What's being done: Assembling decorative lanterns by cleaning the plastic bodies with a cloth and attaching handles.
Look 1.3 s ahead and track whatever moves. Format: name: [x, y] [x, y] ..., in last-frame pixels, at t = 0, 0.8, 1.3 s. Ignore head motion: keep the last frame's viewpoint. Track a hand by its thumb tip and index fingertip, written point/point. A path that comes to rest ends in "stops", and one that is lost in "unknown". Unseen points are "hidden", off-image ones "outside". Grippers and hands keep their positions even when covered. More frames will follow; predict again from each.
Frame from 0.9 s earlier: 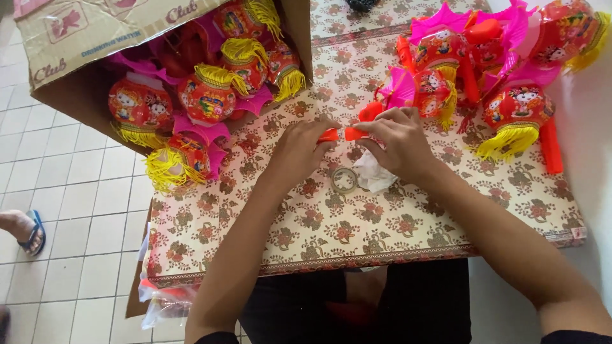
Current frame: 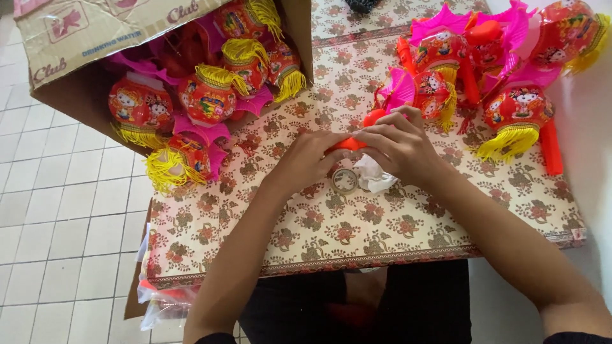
left hand: [349, 153]/[351, 140] [347, 152]/[345, 134] [348, 151]/[341, 130]

